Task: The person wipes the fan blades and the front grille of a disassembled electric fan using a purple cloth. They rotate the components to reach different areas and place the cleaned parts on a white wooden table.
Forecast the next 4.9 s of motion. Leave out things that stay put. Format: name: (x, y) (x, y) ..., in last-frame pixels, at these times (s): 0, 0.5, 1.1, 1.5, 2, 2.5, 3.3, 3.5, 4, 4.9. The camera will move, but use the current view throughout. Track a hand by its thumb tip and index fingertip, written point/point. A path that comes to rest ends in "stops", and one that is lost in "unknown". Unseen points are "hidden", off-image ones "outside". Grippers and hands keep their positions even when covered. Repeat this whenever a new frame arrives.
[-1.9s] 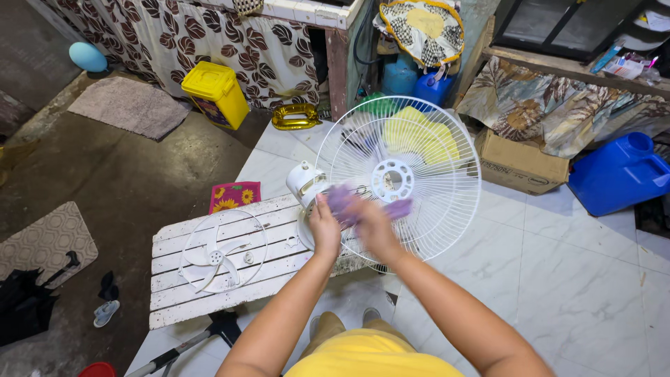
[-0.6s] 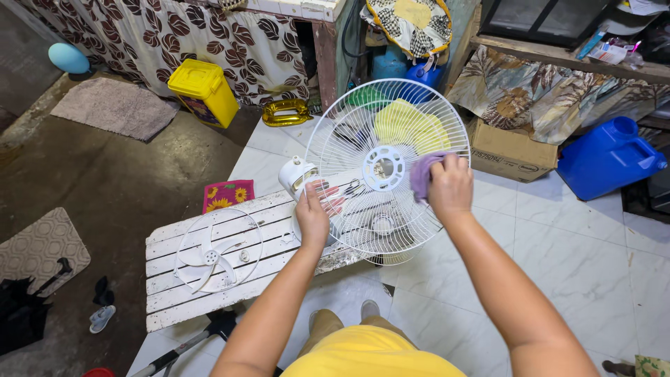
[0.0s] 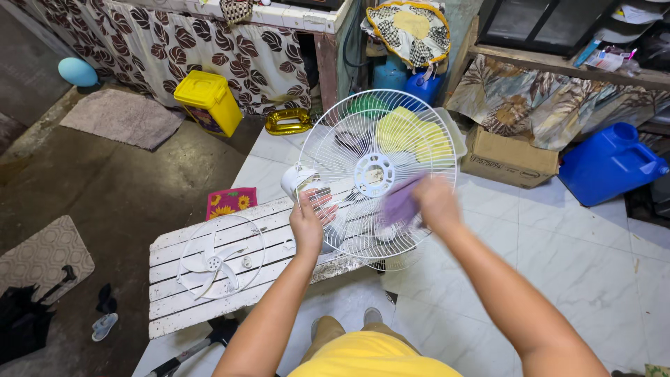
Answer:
white wire fan grille with open hub: (376, 174) (403, 184) (383, 179) (408, 192) (413, 185) (372, 163) (407, 155) (384, 157) (378, 199) (366, 193)
purple cloth: (402, 201) (345, 195) (412, 192) (364, 217) (379, 148) (396, 214) (401, 201) (419, 203) (422, 190) (346, 197)
left hand: (303, 194)/(319, 190) (326, 195)/(339, 196) (312, 191)/(325, 187) (332, 194)/(341, 191) (336, 197)/(349, 195) (297, 189)/(312, 182) (375, 198)/(345, 172) (406, 244)/(406, 206) (317, 192)/(337, 176) (300, 187)/(321, 175)
right hand: (417, 196)/(414, 193) (348, 200)/(344, 190) (425, 203)/(428, 203) (380, 200)/(375, 197) (371, 175)/(371, 163) (419, 206)/(413, 201) (417, 181)/(392, 175) (404, 189)/(391, 190) (426, 181)/(424, 184) (357, 218)/(360, 214)

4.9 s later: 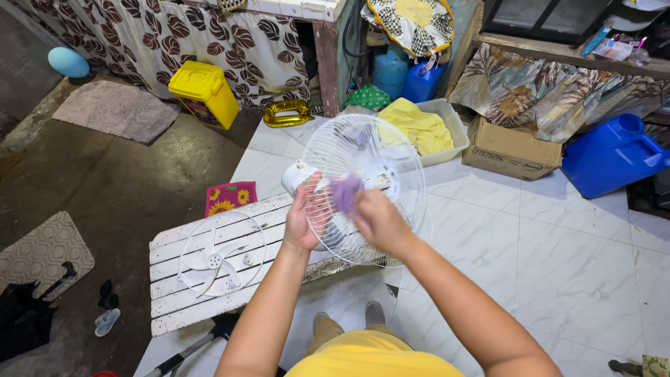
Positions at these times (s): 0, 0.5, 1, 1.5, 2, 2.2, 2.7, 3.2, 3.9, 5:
white wire fan grille with open hub: (366, 190) (373, 193) (372, 199) (351, 190) (351, 184) (356, 184) (354, 171) (343, 173) (363, 166) (346, 148)
purple cloth: (347, 195) (363, 178) (405, 143) (348, 198) (405, 166) (376, 184) (352, 198) (418, 190) (373, 188) (404, 199)
left hand: (299, 184)/(321, 171) (302, 191)/(324, 182) (299, 191)/(324, 184) (279, 191)/(303, 183) (274, 193)/(297, 184) (277, 189)/(301, 181) (288, 185)/(311, 172) (268, 190)/(293, 178) (293, 184)/(320, 172) (274, 182)/(298, 169)
right hand: (358, 216)/(361, 211) (364, 188)/(360, 189) (400, 138)/(413, 132) (347, 224)/(348, 214) (401, 185)/(397, 188) (379, 201)/(380, 193) (339, 220)/(340, 213) (423, 181)/(423, 180) (372, 183)/(381, 163) (402, 194)/(404, 190)

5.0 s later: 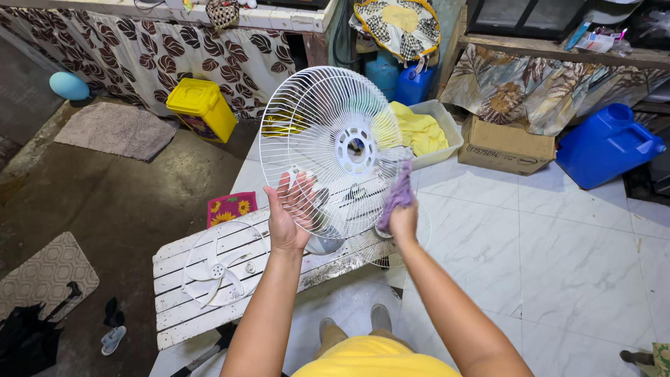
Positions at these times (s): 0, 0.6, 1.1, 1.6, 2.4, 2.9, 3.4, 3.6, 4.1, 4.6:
white wire fan grille with open hub: (335, 152) (329, 159) (360, 184) (364, 204) (328, 175) (342, 182) (336, 178) (334, 168) (331, 168) (335, 177)
purple cloth: (397, 199) (392, 185) (324, 173) (310, 188) (430, 166) (405, 148) (381, 184) (411, 161) (360, 192) (415, 184)
left hand: (266, 189)/(290, 175) (264, 186)/(288, 170) (316, 189)/(334, 184) (316, 198)/(330, 196) (245, 200)/(266, 192) (269, 202)/(291, 198) (263, 202)/(283, 195) (258, 202)/(278, 193) (258, 205)/(275, 195) (254, 222)/(276, 212)
right hand: (394, 194)/(396, 190) (389, 194)/(393, 187) (328, 170)/(337, 166) (318, 191)/(329, 185) (448, 150)/(435, 143) (400, 154)/(408, 146) (378, 191)/(383, 189) (404, 169)/(409, 166) (365, 212)/(366, 205) (426, 161)/(409, 157)

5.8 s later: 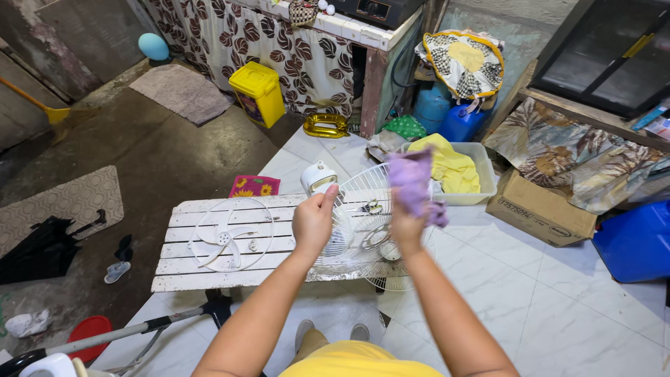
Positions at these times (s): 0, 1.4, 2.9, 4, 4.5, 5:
white wire fan grille with open hub: (375, 218) (365, 214) (348, 203) (347, 188) (343, 185) (331, 163)
purple cloth: (414, 185) (374, 182) (334, 193) (343, 167) (349, 179) (371, 192)
left hand: (335, 191)/(328, 215) (318, 194)/(329, 217) (305, 189)/(318, 213) (291, 185)/(306, 204) (276, 186)/(291, 201) (256, 182)/(273, 196)
right hand: (394, 191)/(395, 185) (362, 187)/(379, 171) (324, 207)/(338, 200) (341, 161)/(355, 164) (341, 193)/(353, 188) (377, 206)/(382, 198)

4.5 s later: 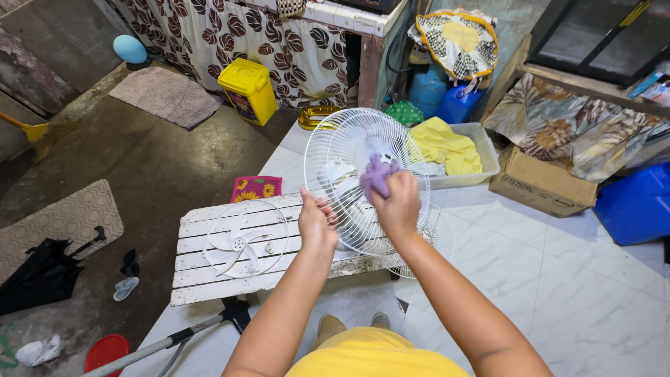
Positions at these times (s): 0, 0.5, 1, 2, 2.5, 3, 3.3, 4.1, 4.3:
white wire fan grille with open hub: (367, 181) (353, 160) (381, 189) (391, 198) (380, 192) (428, 200) (406, 185) (416, 178) (417, 174)
purple cloth: (378, 176) (399, 186) (445, 148) (483, 166) (456, 181) (420, 176) (380, 218) (430, 144) (446, 160)
left hand: (299, 190)/(317, 204) (278, 188)/(297, 201) (313, 186)/(322, 212) (303, 194)/(309, 189) (322, 200)/(313, 188) (355, 205)/(351, 182) (333, 197)/(328, 173) (353, 190)/(348, 165) (355, 194)/(351, 168)
right hand: (370, 191)/(383, 184) (406, 200)/(411, 192) (441, 144)/(443, 147) (504, 153)/(492, 139) (470, 148)/(462, 148) (378, 173)/(377, 168) (351, 247)/(353, 239) (441, 148)/(450, 141) (448, 159)/(458, 150)

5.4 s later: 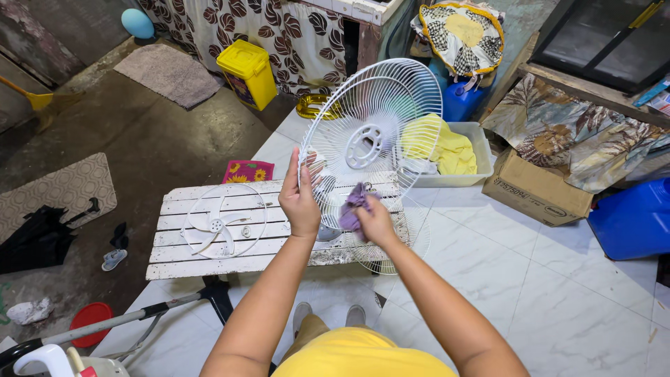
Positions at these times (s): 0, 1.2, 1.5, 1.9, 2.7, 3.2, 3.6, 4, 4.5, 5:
white wire fan grille with open hub: (368, 145) (369, 148) (361, 153) (335, 131) (164, 199) (182, 202) (200, 196) (214, 199) (217, 206) (217, 206)
purple cloth: (355, 208) (380, 205) (458, 191) (371, 222) (275, 193) (256, 185) (274, 192) (285, 197) (389, 220) (315, 218)
left hand: (306, 170)/(297, 149) (298, 177)/(290, 159) (276, 183)/(276, 165) (265, 183)/(265, 169) (138, 239)/(150, 239) (182, 218)/(187, 225) (202, 227)/(200, 228) (203, 227)/(195, 236) (287, 204)/(288, 200) (306, 215)/(306, 200)
right hand: (356, 210)/(353, 206) (401, 187)/(392, 186) (478, 176)/(466, 169) (376, 200)/(364, 201) (279, 168)/(270, 176) (262, 166)/(251, 175) (285, 175)/(275, 177) (298, 179)/(288, 179) (400, 200)/(385, 204) (342, 215)/(334, 216)

